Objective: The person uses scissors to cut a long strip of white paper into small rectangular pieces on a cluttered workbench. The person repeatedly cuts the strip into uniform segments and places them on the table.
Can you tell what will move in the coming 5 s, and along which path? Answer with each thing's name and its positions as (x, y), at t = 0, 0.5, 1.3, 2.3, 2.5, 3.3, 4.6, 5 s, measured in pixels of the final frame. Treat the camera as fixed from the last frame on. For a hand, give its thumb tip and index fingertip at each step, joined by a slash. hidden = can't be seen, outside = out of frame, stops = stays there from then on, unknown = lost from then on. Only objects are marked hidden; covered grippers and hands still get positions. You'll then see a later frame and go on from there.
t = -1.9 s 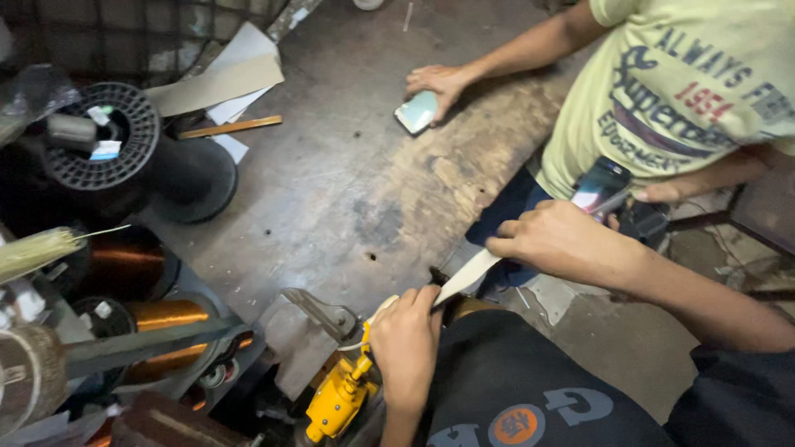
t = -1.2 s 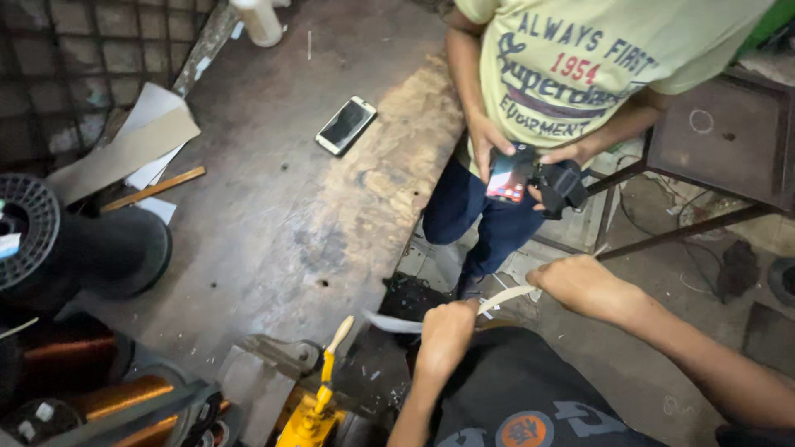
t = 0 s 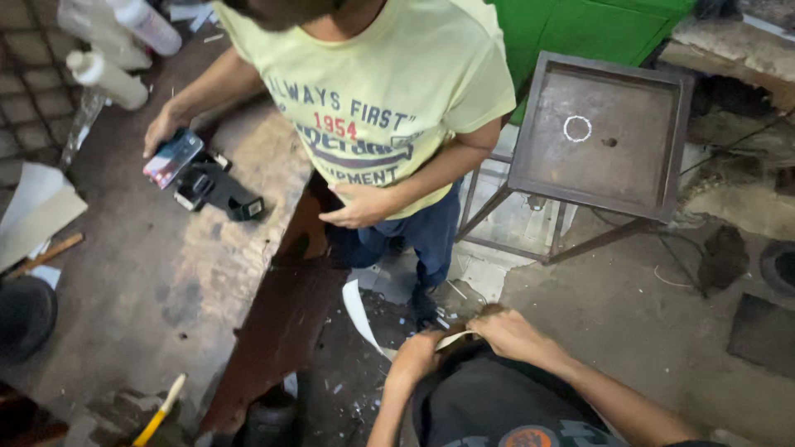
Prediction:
long white paper strip: (376, 344) (361, 400) (503, 364) (546, 444) (519, 431) (380, 335) (325, 314) (302, 314)
brass-handled scissors: hidden hidden (490, 160) (467, 164) (450, 175) (681, 184) (358, 311) (373, 317)
left hand: (442, 350)/(446, 336) (419, 356)/(419, 348) (478, 353)/(505, 347) (528, 420)/(520, 442) (531, 425)/(521, 442) (388, 338)/(388, 341) (354, 335)/(350, 334) (335, 338)/(336, 341)
right hand: (484, 331)/(471, 326) (517, 265)/(507, 255) (469, 186)/(470, 178) (470, 171)/(468, 169) (449, 188)/(456, 184) (667, 186)/(663, 188) (351, 324)/(350, 307) (377, 340)/(379, 323)

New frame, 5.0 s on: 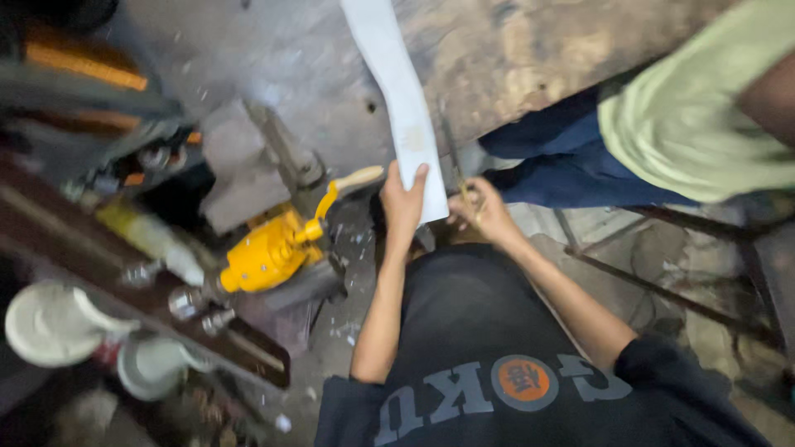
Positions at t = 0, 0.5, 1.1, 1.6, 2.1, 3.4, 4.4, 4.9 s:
long white paper strip: (406, 106) (395, 98) (400, 110) (388, 73) (419, 72) outside outside outside
brass-handled scissors: (460, 180) (451, 185) (444, 179) (476, 151) (492, 179) (458, 153) (438, 157) (452, 151)
left hand: (422, 168)/(411, 164) (418, 170)/(411, 164) (412, 193)/(389, 158) (419, 177)/(409, 140) (432, 135)/(417, 92) (438, 110)/(425, 62) (423, 109)/(412, 63) (436, 114)/(421, 59)
right hand: (452, 206)/(458, 189) (429, 215)/(441, 199) (423, 210)/(435, 198) (459, 190)/(461, 180) (512, 204)/(476, 190) (455, 188)/(448, 157) (439, 188)/(439, 170) (450, 185)/(441, 173)

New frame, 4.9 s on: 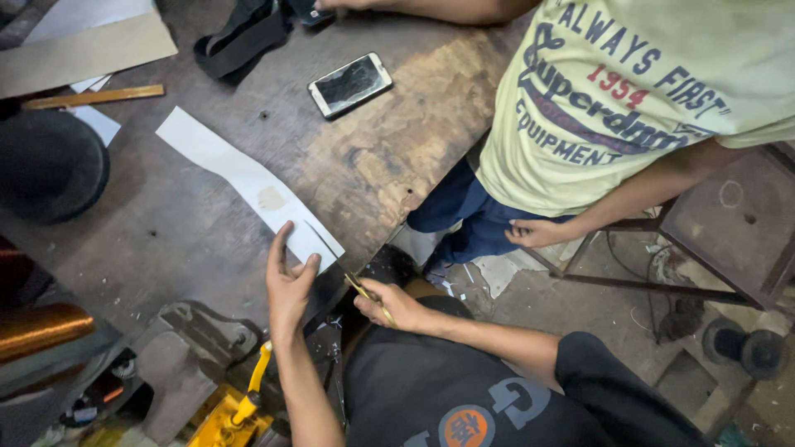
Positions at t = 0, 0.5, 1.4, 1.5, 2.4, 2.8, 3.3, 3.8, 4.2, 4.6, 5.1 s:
long white paper strip: (252, 183) (289, 238) (285, 251) (280, 248) (227, 221) (218, 218) (234, 215) (251, 231) (267, 251) (274, 253) (285, 258)
brass-handled scissors: (348, 276) (348, 282) (344, 282) (345, 282) (341, 295) (327, 288) (343, 286) (362, 297) (359, 296) stops
left hand: (317, 258)/(288, 225) (313, 269)/(280, 242) (309, 280)/(270, 251) (309, 281)/(270, 252) (299, 277)/(268, 254) (297, 280)/(265, 253) (313, 278)/(287, 257) (317, 283)/(290, 263) (307, 286)/(279, 267) (311, 285)/(280, 266) (313, 283)/(280, 266)
right hand: (357, 303)/(349, 295) (358, 306)/(347, 289) (353, 315)/(343, 291) (355, 316)/(344, 292) (347, 317)/(343, 307) (342, 318)/(341, 301) (352, 315)/(353, 305) (370, 317)/(365, 307) (370, 321)/(360, 308) stops

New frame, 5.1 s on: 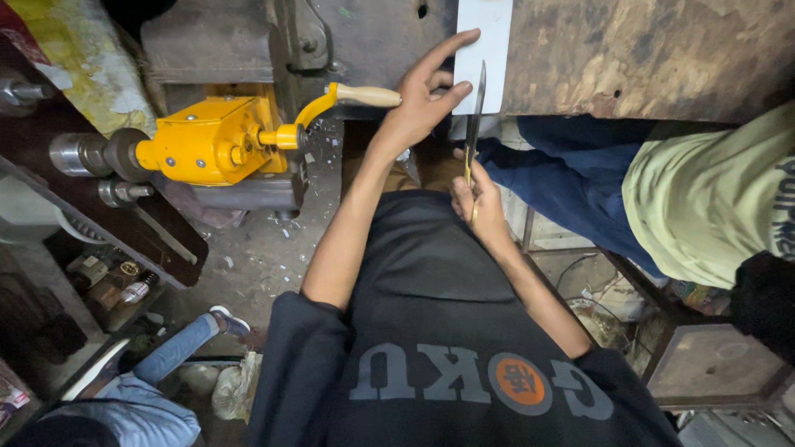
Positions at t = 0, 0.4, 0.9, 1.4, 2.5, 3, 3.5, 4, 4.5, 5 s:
long white paper strip: (484, 31) (488, 40) (484, 62) (484, 73) (484, 78) (488, 77) (491, 85) (488, 99) stops
left hand: (469, 91)/(471, 32) (470, 93)/(473, 36) (470, 89)/(464, 32) (472, 90)/(460, 42) (473, 91)/(463, 47) (478, 90)/(464, 46) (474, 91)/(464, 65) (475, 92)/(467, 83) (474, 94)/(470, 89) (473, 114)/(465, 79)

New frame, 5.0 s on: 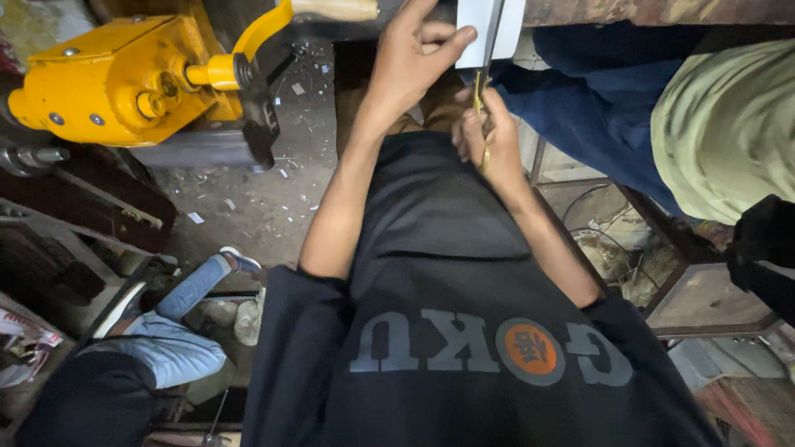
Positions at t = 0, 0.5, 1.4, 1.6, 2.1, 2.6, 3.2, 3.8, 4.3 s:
long white paper strip: (486, 19) (481, 24) (489, 10) (487, 6) outside outside outside outside outside
brass-handled scissors: (483, 68) (479, 83) (481, 84) (480, 97) (484, 91) (486, 75) (488, 92) (479, 80) (482, 78)
left hand: (468, 37)/outside (465, 9)/(458, 5) (471, 32)/outside (477, 8)/outside (480, 30)/outside (473, 49)/outside outside (473, 17)/outside (475, 23)/outside
right hand: (464, 111)/(459, 97) (454, 123)/(456, 105) (451, 115)/(455, 103) (453, 129)/(454, 122) (453, 127)/(457, 116) (464, 115)/(461, 93) (466, 125)/(462, 106) (450, 123)/(455, 99) (457, 118)/(455, 97)

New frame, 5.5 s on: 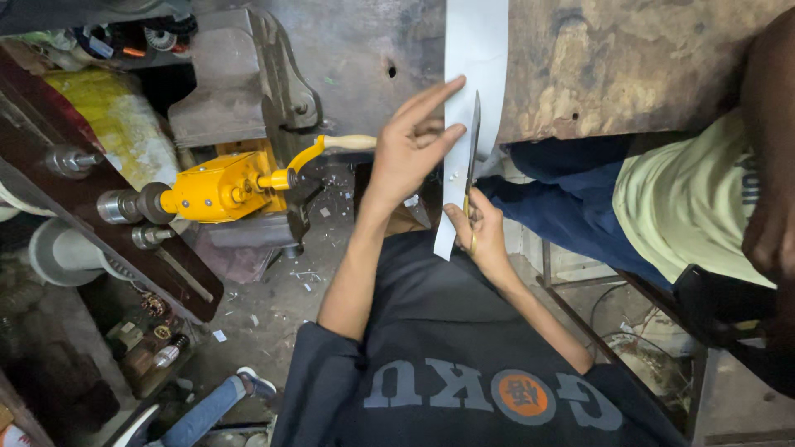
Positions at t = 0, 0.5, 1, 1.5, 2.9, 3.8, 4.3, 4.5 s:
long white paper strip: (473, 81) (495, 66) (533, 60) (534, 77) (557, 92) (546, 131) (521, 108) (522, 111)
brass-handled scissors: (471, 176) (474, 174) (482, 168) (488, 166) (486, 152) (485, 139) (479, 143) (479, 142)
left hand: (460, 128)/(457, 79) (475, 117)/(479, 63) (497, 132)/(511, 75) (512, 100)/(529, 36) (534, 94)/(567, 12) (515, 140)/(539, 55) (525, 74)/outside (527, 74)/outside
right hand: (446, 207)/(448, 196) (448, 202)/(453, 184) (457, 189)/(463, 169) (462, 193)/(465, 170) (452, 183)/(456, 155) (454, 183)/(453, 142) (450, 184)/(457, 137) (449, 182)/(459, 136)

